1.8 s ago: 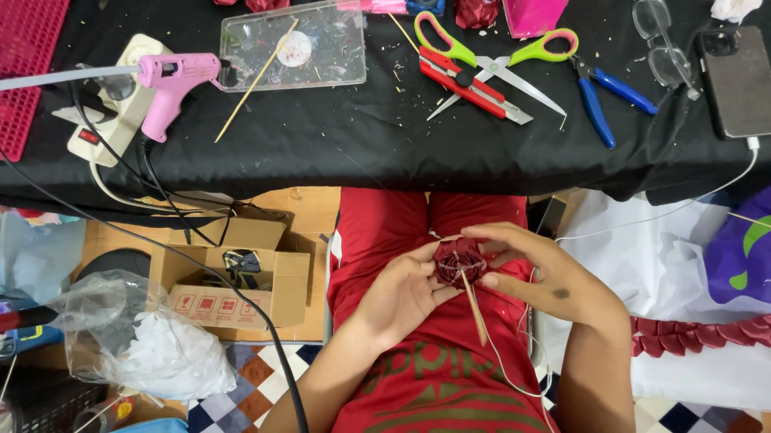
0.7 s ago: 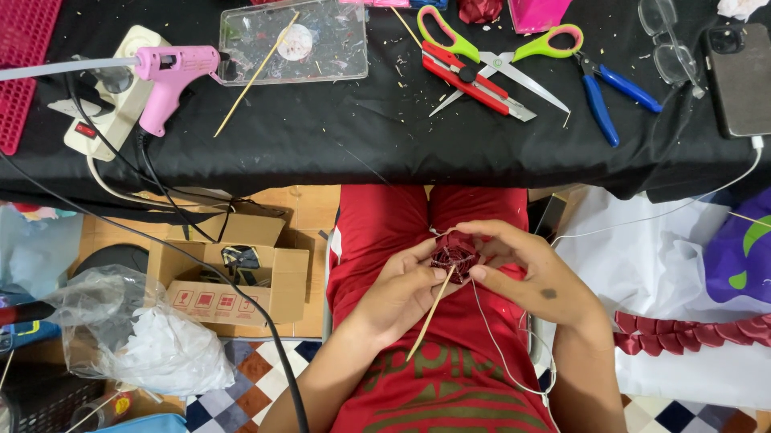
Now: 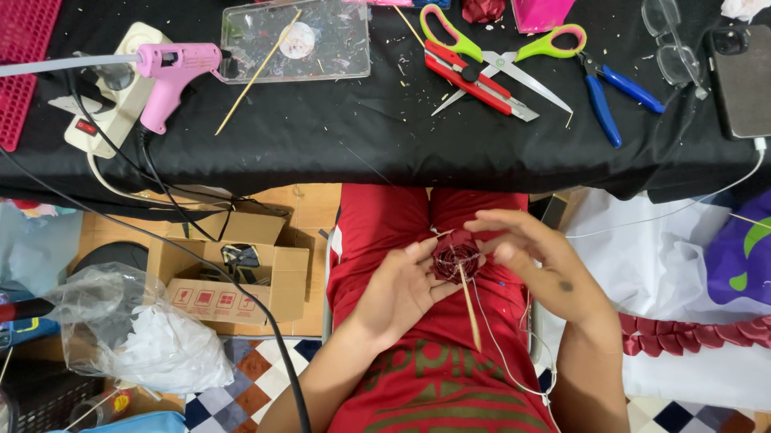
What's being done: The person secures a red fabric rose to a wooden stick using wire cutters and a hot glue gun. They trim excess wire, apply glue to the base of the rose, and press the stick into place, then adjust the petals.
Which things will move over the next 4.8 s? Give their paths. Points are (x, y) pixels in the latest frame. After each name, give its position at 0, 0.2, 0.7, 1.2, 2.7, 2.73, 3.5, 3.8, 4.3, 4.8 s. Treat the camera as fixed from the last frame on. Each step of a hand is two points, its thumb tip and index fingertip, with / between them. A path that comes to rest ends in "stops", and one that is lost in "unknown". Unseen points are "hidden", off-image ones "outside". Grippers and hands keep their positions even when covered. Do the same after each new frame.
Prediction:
red fabric rose on a wooden stick: (458, 257) (461, 263) (462, 263) (463, 264) (561, 229) (583, 230) (612, 246) (564, 257) (545, 259) (546, 257)
left hand: (420, 246)/(452, 240) (410, 236)/(461, 244) (412, 235)/(464, 244) (421, 236)/(466, 247) (429, 233)/(458, 227) (433, 236)/(455, 238) (518, 282)/(498, 227) (600, 290)/(569, 216) (597, 272)/(568, 209) (600, 288)/(563, 202)
right hand: (493, 249)/(473, 217) (508, 236)/(480, 232) (501, 253)/(474, 262) (503, 250)/(474, 262) (645, 198)/(641, 187) (655, 194)/(652, 183) (624, 184)/(628, 174) (594, 188)/(592, 179) (578, 190)/(573, 181) (574, 192)/(567, 182)

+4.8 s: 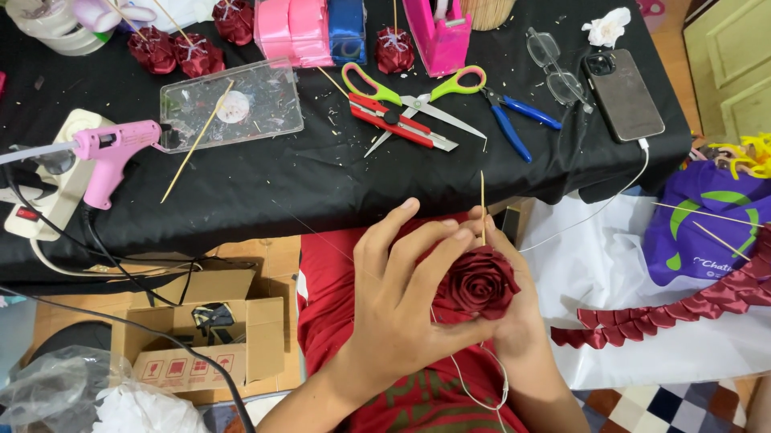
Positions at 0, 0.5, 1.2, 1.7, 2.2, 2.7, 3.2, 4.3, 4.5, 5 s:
red fabric rose on a wooden stick: (478, 284) (548, 258) (558, 263) (533, 269) (499, 288) (478, 302) (477, 295) (555, 246) (568, 215) (604, 147)
left hand: (513, 310)/(465, 239) (380, 331)/(365, 356) (250, 316)/(250, 339) (243, 337)/(234, 328) (490, 328)/(452, 254) (502, 328)/(482, 261) (503, 319)/(480, 244) (465, 286)/(466, 229) (441, 211)/(504, 205) (468, 228)/(504, 222)
right hand: (502, 217)/(492, 210) (529, 207)/(520, 200) (544, 203)/(538, 196) (533, 205)/(525, 198) (502, 208)/(494, 203) (500, 206)/(492, 201) (498, 214)/(491, 207) (548, 190)/(539, 173) (574, 169)/(565, 149) (708, 87)/(708, 72)

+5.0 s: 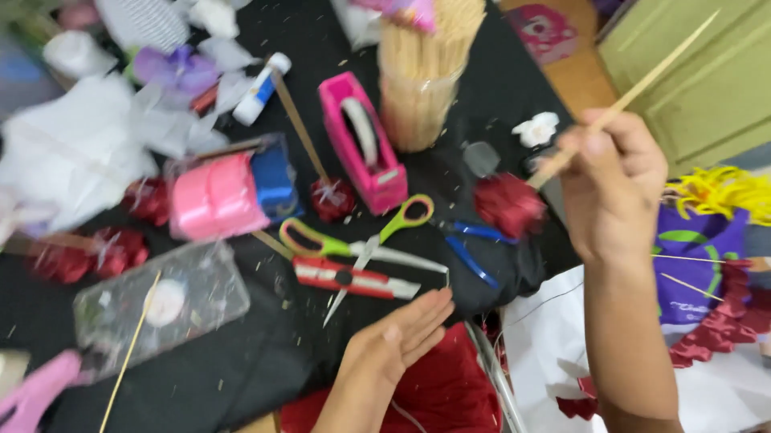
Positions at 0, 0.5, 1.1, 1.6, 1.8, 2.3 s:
red fabric rose on a wooden stick: (511, 204) (460, 184) (453, 183) (605, 191) (541, 247) (414, 322)
left hand: (395, 322)/(436, 295) (420, 330)/(441, 297) (414, 328)/(438, 301) (413, 325)/(436, 299) (437, 338)/(419, 291) (452, 347)/(416, 258)
right hand: (582, 142)/(580, 127) (487, 162)/(485, 164) (477, 166)/(472, 162) (611, 159)/(598, 141) (541, 196)/(523, 183) (417, 305)/(395, 256)

